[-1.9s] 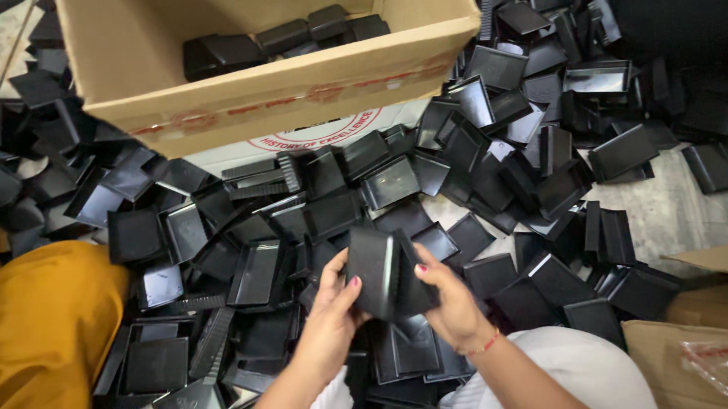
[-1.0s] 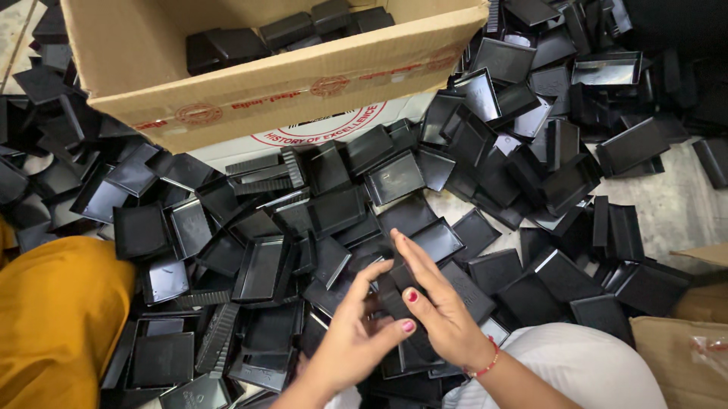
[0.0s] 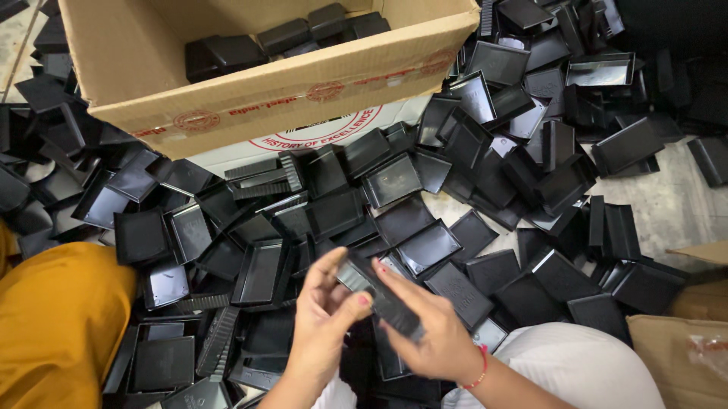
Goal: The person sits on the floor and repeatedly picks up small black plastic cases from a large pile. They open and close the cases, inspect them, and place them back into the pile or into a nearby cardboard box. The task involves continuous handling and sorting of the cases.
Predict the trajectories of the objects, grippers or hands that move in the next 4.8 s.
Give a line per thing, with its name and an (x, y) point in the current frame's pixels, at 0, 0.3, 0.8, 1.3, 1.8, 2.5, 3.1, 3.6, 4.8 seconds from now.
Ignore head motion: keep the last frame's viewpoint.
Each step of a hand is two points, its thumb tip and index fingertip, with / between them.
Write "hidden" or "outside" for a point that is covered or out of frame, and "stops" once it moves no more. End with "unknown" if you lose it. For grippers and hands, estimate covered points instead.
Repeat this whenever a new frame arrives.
black plastic case half: (373, 295) (367, 306) (281, 42) stops
ribbed black plastic case half: hidden hidden hidden (290, 260) (347, 289) (358, 298) (357, 288) (361, 297) (370, 310)
black plastic case half: hidden hidden hidden (409, 274) (388, 277) (374, 301) (386, 299) (384, 296) (376, 303)
left hand: (368, 300)/(345, 256) (375, 318)/(314, 284) (288, 229)/(291, 210) (305, 253)/(262, 248) (353, 271)/(342, 257) (376, 304)/(343, 254) (377, 318)/(358, 255) (371, 316)/(353, 257) (345, 311)/(326, 274)
right hand: (384, 329)/(381, 274) (400, 312)/(387, 274) (423, 244)/(451, 190) (406, 273)/(402, 246) (387, 297)/(373, 254) (390, 357)/(372, 270) (400, 321)/(379, 272) (401, 316)/(379, 276) (383, 341)/(376, 295)

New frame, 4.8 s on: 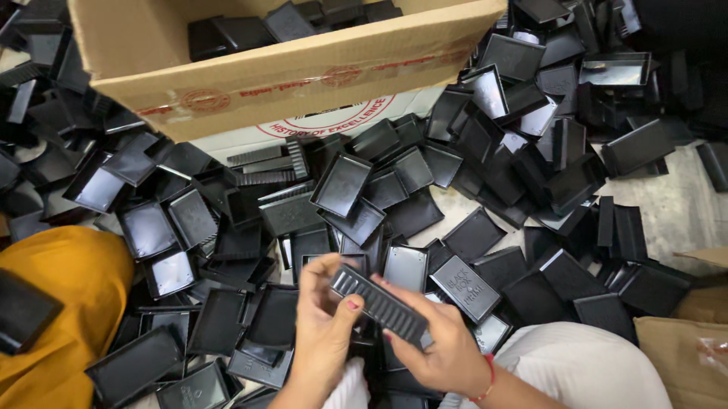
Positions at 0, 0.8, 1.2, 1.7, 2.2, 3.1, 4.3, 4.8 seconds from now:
ribbed black plastic case half: (378, 304) (247, 56) (371, 251) (400, 291) (374, 294) (363, 347) (350, 348) (350, 342)
black plastic case half: (384, 298) (248, 49) (371, 251) (400, 291) (380, 294) (366, 347) (355, 346) (355, 340)
left hand: (353, 304)/(333, 267) (230, 94)/(218, 55) (332, 281)/(341, 266) (372, 316)/(350, 242) (382, 325)/(362, 261) (365, 349)/(352, 308) (368, 369)/(339, 313) (367, 366)/(334, 310)
right hand: (391, 336)/(385, 290) (433, 315)/(431, 256) (420, 321)/(439, 213) (397, 326)/(410, 255) (381, 352)/(379, 283) (384, 380)/(361, 338) (371, 375)/(348, 333) (372, 369)/(348, 324)

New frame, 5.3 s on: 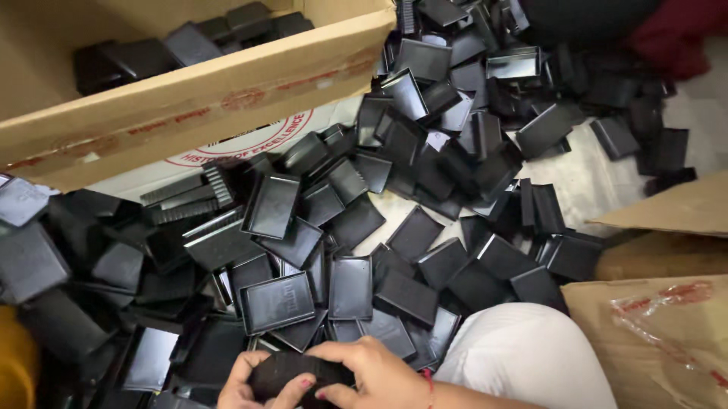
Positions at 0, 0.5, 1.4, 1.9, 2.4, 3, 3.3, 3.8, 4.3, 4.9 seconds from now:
ribbed black plastic case half: (298, 378) (300, 382) (339, 373) outside hidden hidden hidden hidden hidden hidden
black plastic case half: (301, 376) (304, 381) (339, 373) hidden hidden hidden hidden hidden hidden hidden
embossed black plastic case half: (278, 302) (278, 302) (278, 302) (278, 302) (290, 300) (281, 312) (302, 350) (322, 340) (313, 323) (314, 333)
black plastic case half: (350, 287) (350, 287) (350, 287) (350, 287) (349, 285) (309, 290) (313, 337) (336, 325) (326, 316) (324, 324)
left hand: (304, 374)/(280, 363) (298, 371)/(291, 360) (314, 350)/(303, 313) (173, 125)/(121, 58) (286, 321)/(272, 297) (210, 316)/(269, 287) (268, 308)/(291, 280) (302, 331)/(311, 296) (316, 342)/(302, 290) (312, 344)/(298, 292)
right hand: (323, 397)/(307, 366) (325, 375)/(315, 365) (358, 349)/(338, 319) (368, 263)/(371, 233) (348, 315)/(356, 248) (354, 297)/(355, 275) (324, 400)/(293, 314) (349, 360)/(319, 297) (333, 350)/(314, 296) (338, 358)/(316, 301)

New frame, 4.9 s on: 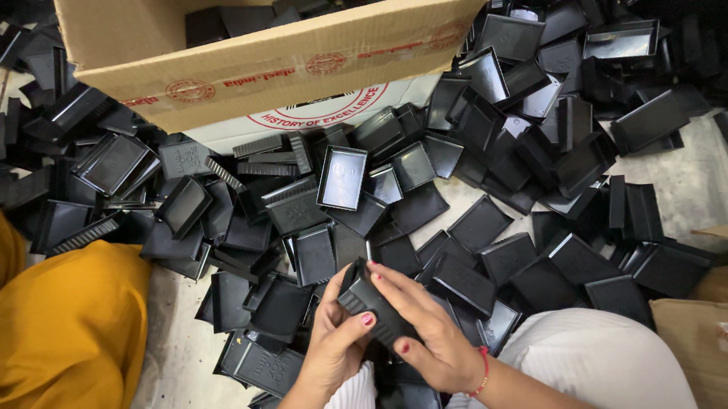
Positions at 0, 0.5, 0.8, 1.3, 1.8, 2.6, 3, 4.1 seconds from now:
embossed black plastic case half: (373, 309) (372, 310) (365, 311) (349, 306) hidden hidden hidden hidden
black plastic case half: (384, 301) (383, 299) (374, 302) (354, 303) hidden hidden hidden hidden
black plastic case half: (350, 244) (350, 244) (350, 244) (350, 244) (350, 244) (389, 299) (392, 292) hidden
ribbed black plastic case half: (464, 284) (464, 284) (464, 284) (464, 284) (450, 274) (406, 265) (399, 263) hidden
left hand: (368, 318)/(358, 268) (363, 318)/(356, 274) (358, 319)/(347, 273) (337, 297)/(300, 281) (331, 180)/(309, 181) (380, 295)/(362, 244) (380, 285)/(360, 241) (192, 67)/(136, 25)
right hand: (396, 336)/(378, 279) (403, 318)/(380, 274) (390, 344)/(371, 289) (394, 334)/(382, 292) (454, 308)/(452, 246) (414, 269)/(404, 235) (415, 274)/(400, 243) (430, 242)/(467, 193)

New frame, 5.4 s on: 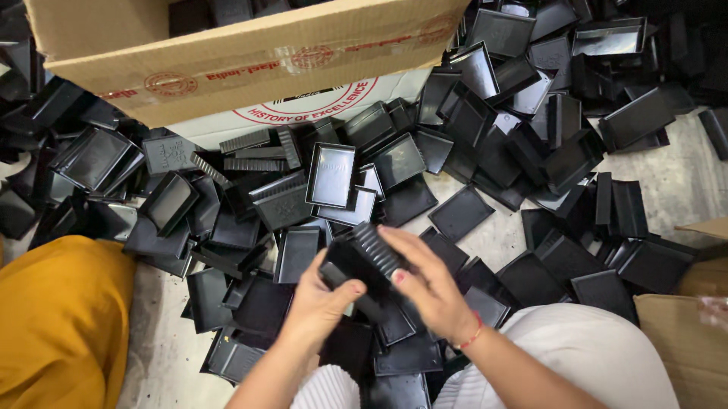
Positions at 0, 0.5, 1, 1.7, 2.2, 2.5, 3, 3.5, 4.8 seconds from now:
black plastic case half: (350, 275) (367, 293) (223, 181) hidden hidden hidden hidden hidden hidden
ribbed black plastic case half: (381, 256) (374, 288) (229, 176) hidden hidden hidden hidden hidden hidden
ribbed black plastic case half: hidden hidden hidden (358, 255) (355, 283) (341, 277) (363, 280) (316, 285) (345, 285)
black plastic case half: hidden hidden hidden hidden (398, 255) (393, 234) (384, 240) (379, 247) (360, 269)
left hand: (367, 281)/(355, 248) (375, 292)/(351, 257) (345, 229)/(269, 205) (327, 268)/(293, 226) (354, 291)/(360, 261) (325, 280)/(331, 246) (382, 311)/(352, 248) (315, 278)/(294, 244) (356, 303)/(329, 240)
right hand: (398, 275)/(383, 236) (379, 321)/(367, 265) (426, 241)/(423, 211) (365, 278)/(376, 218) (399, 256)/(397, 233) (389, 254)/(398, 217) (390, 274)/(374, 249) (399, 272)/(387, 228) (376, 298)/(359, 255)

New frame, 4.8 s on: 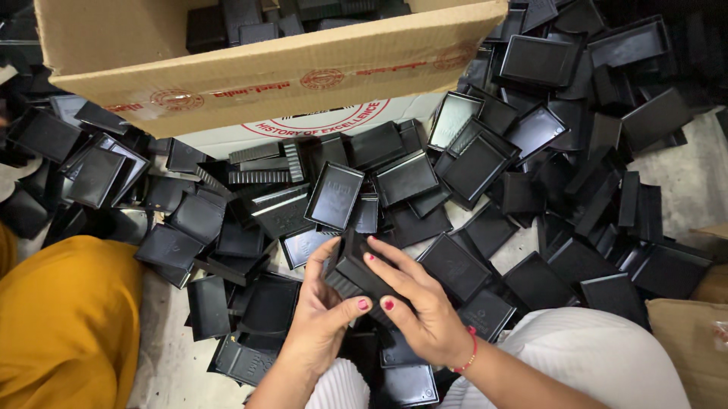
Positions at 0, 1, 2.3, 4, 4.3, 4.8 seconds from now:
ribbed black plastic case half: hidden (338, 271) (379, 302) hidden hidden hidden
black plastic case half: (455, 268) (455, 268) (379, 262) hidden hidden hidden
embossed black plastic case half: (334, 197) (334, 197) (334, 197) (334, 197) (352, 209) (354, 269)
left hand: (365, 304)/(339, 241) (171, 92)/(128, 40) (326, 261)/(352, 252) (235, 78)/(174, 19) (355, 249)/(349, 218) (337, 291)/(337, 266)
right hand: (386, 300)/(369, 257) (448, 244)/(456, 214) (408, 274)/(380, 256) (416, 256)/(427, 225) (410, 272)/(416, 239) (414, 254)/(403, 226)

